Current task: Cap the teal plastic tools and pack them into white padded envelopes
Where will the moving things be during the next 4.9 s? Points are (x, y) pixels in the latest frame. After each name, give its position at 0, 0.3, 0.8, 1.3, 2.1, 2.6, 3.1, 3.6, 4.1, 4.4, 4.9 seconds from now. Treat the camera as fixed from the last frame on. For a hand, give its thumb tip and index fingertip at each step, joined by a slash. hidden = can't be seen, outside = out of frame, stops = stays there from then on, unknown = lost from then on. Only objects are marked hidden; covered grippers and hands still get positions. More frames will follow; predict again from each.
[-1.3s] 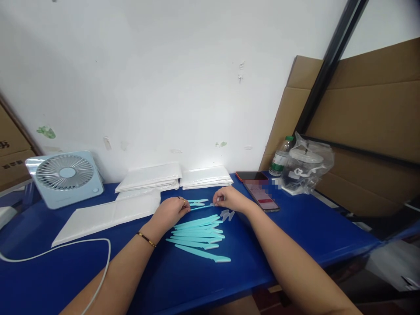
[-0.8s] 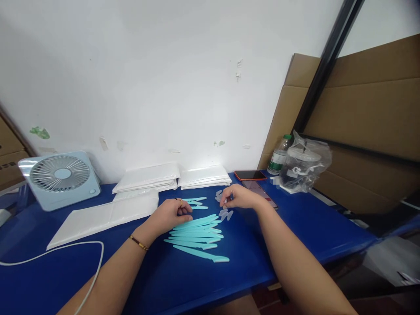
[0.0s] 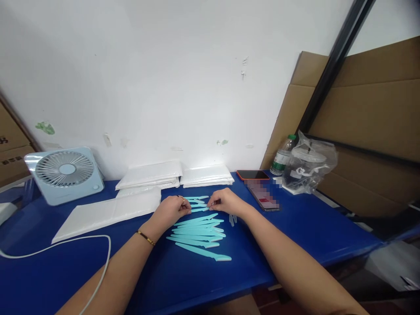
teal plastic tool: hidden (198, 218) (199, 213) (196, 208) hidden hidden hidden hidden hidden hidden hidden
teal plastic tool: hidden hidden hidden hidden (199, 218) (199, 215) (198, 209) hidden hidden hidden hidden
teal plastic tool: hidden hidden hidden hidden hidden hidden (195, 219) (198, 215) (194, 196) stops
clear plastic cap: hidden hidden (235, 217) (235, 217) (230, 215) (217, 212) (209, 207) hidden hidden hidden hidden
left hand: (190, 210)/(189, 212) (193, 214)/(192, 212) (191, 214)/(189, 216) (186, 208)/(186, 210) (191, 215)/(189, 218) (189, 214)/(186, 216) (188, 209)/(186, 211) (190, 216)/(190, 219) (187, 198)/(188, 203) stops
right hand: (211, 209)/(207, 208) (227, 216)/(222, 212) (216, 210)/(213, 208) (221, 193)/(217, 189) (234, 221)/(229, 216) (221, 215)/(218, 214) (212, 208)/(209, 207) (218, 199)/(213, 198) (216, 187)/(216, 188) (214, 190)/(215, 187) (211, 198)/(209, 196)

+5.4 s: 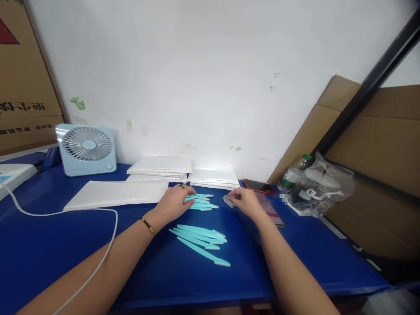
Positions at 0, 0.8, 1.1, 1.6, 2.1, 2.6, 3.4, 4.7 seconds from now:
teal plastic tool: hidden (200, 234) (200, 234) (200, 234) (200, 234) (200, 234) (200, 234) (201, 196)
teal plastic tool: hidden (200, 221) (200, 221) (200, 221) (202, 207) (200, 200) (206, 202) hidden
clear plastic cap: (226, 198) (223, 199) (220, 203) hidden hidden hidden hidden hidden
clear plastic cap: hidden hidden hidden hidden (227, 204) (221, 203) (215, 203) hidden
left hand: (195, 202)/(195, 199) (200, 207)/(196, 210) (198, 203)/(194, 206) (198, 206)/(196, 199) (197, 208)/(194, 211) (194, 200)/(191, 203) (197, 200)/(194, 202) (199, 199)/(189, 209)
right hand: (229, 198)/(227, 198) (226, 200)/(223, 201) (225, 204)/(221, 203) (233, 196)/(229, 194) (231, 206)/(230, 205) (226, 207)/(226, 207) (218, 204)/(216, 203) (226, 194)/(220, 194)

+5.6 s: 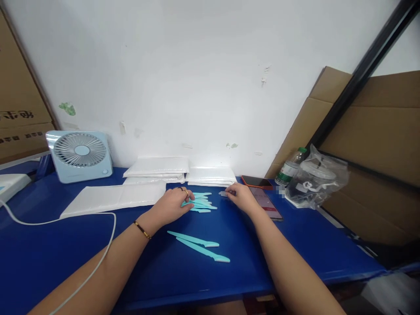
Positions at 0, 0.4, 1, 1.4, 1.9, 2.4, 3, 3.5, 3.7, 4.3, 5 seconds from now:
bundle of teal plastic tools: hidden hidden hidden hidden (202, 203) (202, 203) (202, 203) (201, 206) (201, 209) (209, 217) outside
teal plastic tool: (202, 250) (202, 250) (202, 250) (202, 250) (208, 255) (199, 196) (200, 201) hidden hidden hidden hidden
teal plastic tool: (193, 239) (198, 231) (197, 220) (202, 212) hidden hidden hidden hidden hidden hidden hidden
clear plastic cap: hidden (223, 195) (214, 206) (212, 211) hidden hidden hidden hidden hidden hidden hidden
clear plastic cap: hidden hidden hidden (222, 193) (222, 192) (220, 192) (208, 200) hidden hidden hidden hidden
left hand: (194, 207)/(195, 202) (194, 231)/(195, 232) (188, 221)/(191, 224) (190, 215)/(194, 219) (200, 247)/(203, 232) (190, 207)/(191, 210) (192, 203)/(191, 206) (195, 212)/(197, 204) (192, 214)/(195, 211) (217, 204)/(213, 202) (237, 296)/(240, 286)
right hand: (228, 193)/(226, 193) (227, 198)/(226, 198) (222, 208)/(218, 209) (217, 213)/(213, 213) (227, 194)/(221, 190) (223, 195)/(218, 194) (211, 203)/(208, 202) (206, 216)/(201, 198) (207, 216)/(202, 207) (199, 181)/(200, 190) (225, 271)/(208, 233)

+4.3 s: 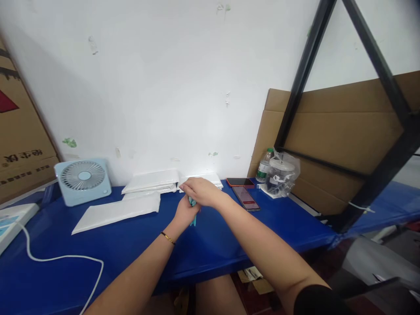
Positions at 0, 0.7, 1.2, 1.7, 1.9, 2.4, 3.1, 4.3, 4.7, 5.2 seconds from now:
white padded envelope: (118, 211) (118, 211) (118, 211) (118, 211) (118, 211) (118, 211) (128, 207) (183, 221) (186, 208) (186, 204)
bundle of teal plastic tools: (193, 211) (200, 264) (210, 267) (208, 248) (210, 249) (215, 231) (230, 221) (230, 199) (196, 168) hidden
left hand: (201, 202)/(198, 202) (209, 251)/(212, 247) (224, 254)/(217, 235) (217, 255)/(218, 249) (216, 260)/(215, 259) (193, 229)/(205, 232) (144, 199)/(147, 195) (192, 226)/(197, 199) (194, 200)/(183, 184) (194, 204)/(176, 183)
right hand: (182, 185)/(185, 193) (195, 231)/(187, 215) (197, 210)/(201, 207) (213, 203)/(209, 192) (229, 245)/(204, 231) (205, 221)/(209, 229) (220, 207)/(218, 207) (228, 185)/(219, 187) (183, 165)/(179, 167) (184, 159)/(178, 162)

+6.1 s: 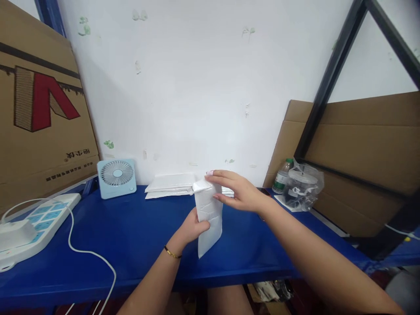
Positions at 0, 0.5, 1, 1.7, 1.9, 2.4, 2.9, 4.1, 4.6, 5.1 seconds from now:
white padded envelope: (209, 217) (212, 191) (173, 170) (173, 177) (175, 178) stops
white padded envelope: (218, 186) (218, 186) (218, 186) (212, 185) (212, 189) (215, 206) (220, 204) (181, 203) (152, 208) (144, 210)
bunch of teal plastic tools: hidden hidden hidden hidden hidden hidden hidden (218, 215) (209, 217) (210, 221)
left hand: (209, 224)/(213, 212) (203, 204)/(206, 195) (167, 173)/(168, 168) (177, 181)/(179, 174) (177, 181)/(179, 175) (204, 210)/(206, 191) (205, 213)/(208, 198) (153, 197)/(170, 189) (124, 219)/(142, 192) (203, 212)/(203, 212)
right hand: (219, 197)/(209, 182) (231, 187)/(232, 189) (194, 172)/(195, 175) (222, 187)/(219, 185) (224, 195)/(221, 195) (228, 201)/(232, 200) (229, 196)/(232, 197) (229, 215)/(224, 200) (230, 224)/(222, 203) (224, 229)/(216, 206)

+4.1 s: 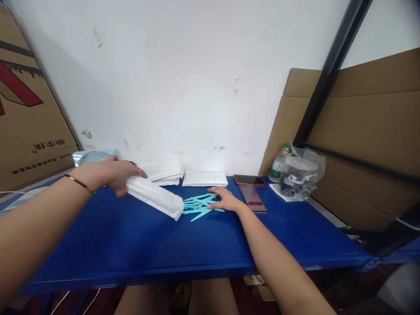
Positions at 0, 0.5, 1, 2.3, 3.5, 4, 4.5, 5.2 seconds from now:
white padded envelope: (152, 195) (128, 200) (118, 202) stops
bunch of teal plastic tools: (200, 207) (190, 209) (190, 212) stops
left hand: (118, 190)/(143, 180) (94, 212)/(119, 184) (179, 205)/(183, 204) (186, 194)/(186, 195) (183, 193)/(181, 195) (181, 202)/(179, 204) (189, 200)/(186, 200) (189, 198)/(185, 199)
right hand: (210, 206)/(208, 190) (210, 216)/(206, 193) (201, 222)/(198, 197) (200, 195)/(199, 193) (208, 195)/(210, 194) (196, 201)/(196, 200) (206, 203)/(207, 200) (209, 204)/(207, 200)

